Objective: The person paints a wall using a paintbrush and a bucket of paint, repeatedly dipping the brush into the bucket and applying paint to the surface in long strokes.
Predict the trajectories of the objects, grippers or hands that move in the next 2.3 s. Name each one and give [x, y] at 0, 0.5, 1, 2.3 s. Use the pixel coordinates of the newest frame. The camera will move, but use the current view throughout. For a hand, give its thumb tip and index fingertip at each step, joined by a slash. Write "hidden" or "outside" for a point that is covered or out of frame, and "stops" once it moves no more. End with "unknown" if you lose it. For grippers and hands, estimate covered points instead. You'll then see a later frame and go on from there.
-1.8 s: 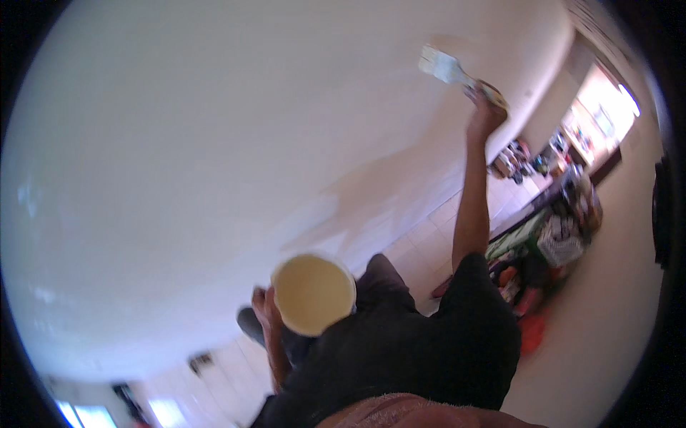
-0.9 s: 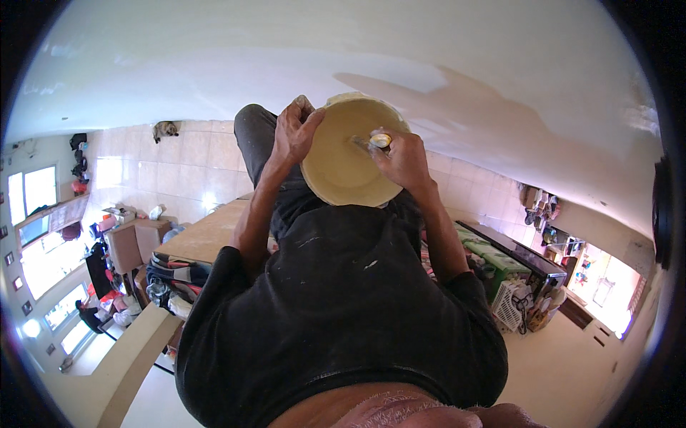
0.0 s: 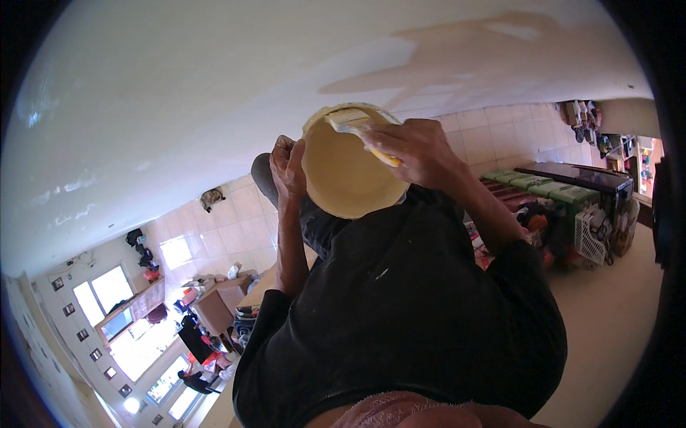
paintbrush with yellow handle: [362, 133] [349, 169] [360, 137] [361, 162]
right hand: [381, 150]/[374, 137] [355, 170]/[350, 154] [371, 156]/[367, 139] [371, 165]/[368, 156]

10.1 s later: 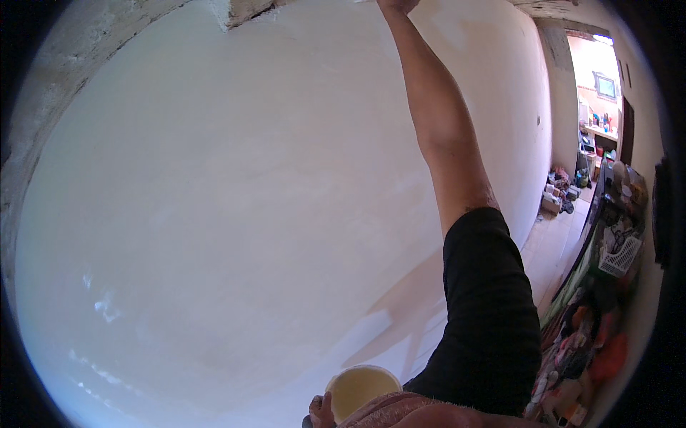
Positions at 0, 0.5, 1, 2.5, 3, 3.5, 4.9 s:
paintbrush with yellow handle: hidden hidden [413, 47] [410, 324] [427, 306] [370, 379] [367, 385]
right hand: outside outside [438, 50]/[437, 49] [428, 312]/[424, 315] [447, 296]/[444, 294] [376, 380]/[374, 375] [370, 386]/[372, 382]

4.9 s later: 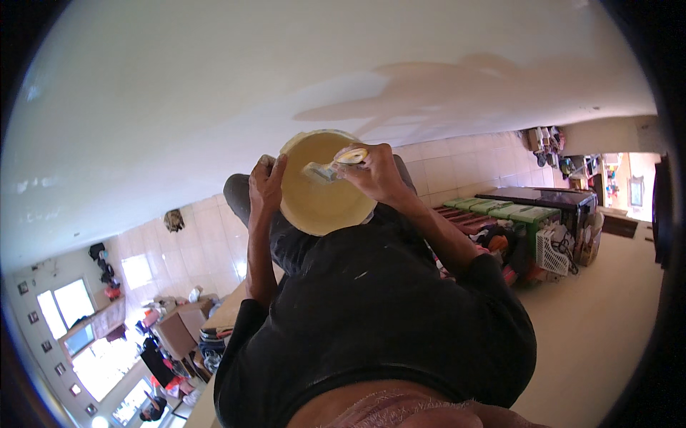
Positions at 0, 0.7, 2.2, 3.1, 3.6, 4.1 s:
paintbrush with yellow handle: [333, 166] [338, 166] [326, 197] [338, 198] [343, 151] [334, 190]
right hand: [337, 169]/[341, 164] [340, 172]/[344, 165] [335, 188]/[334, 183] [351, 191]/[349, 189] [366, 172]/[363, 157] [351, 188]/[346, 181]

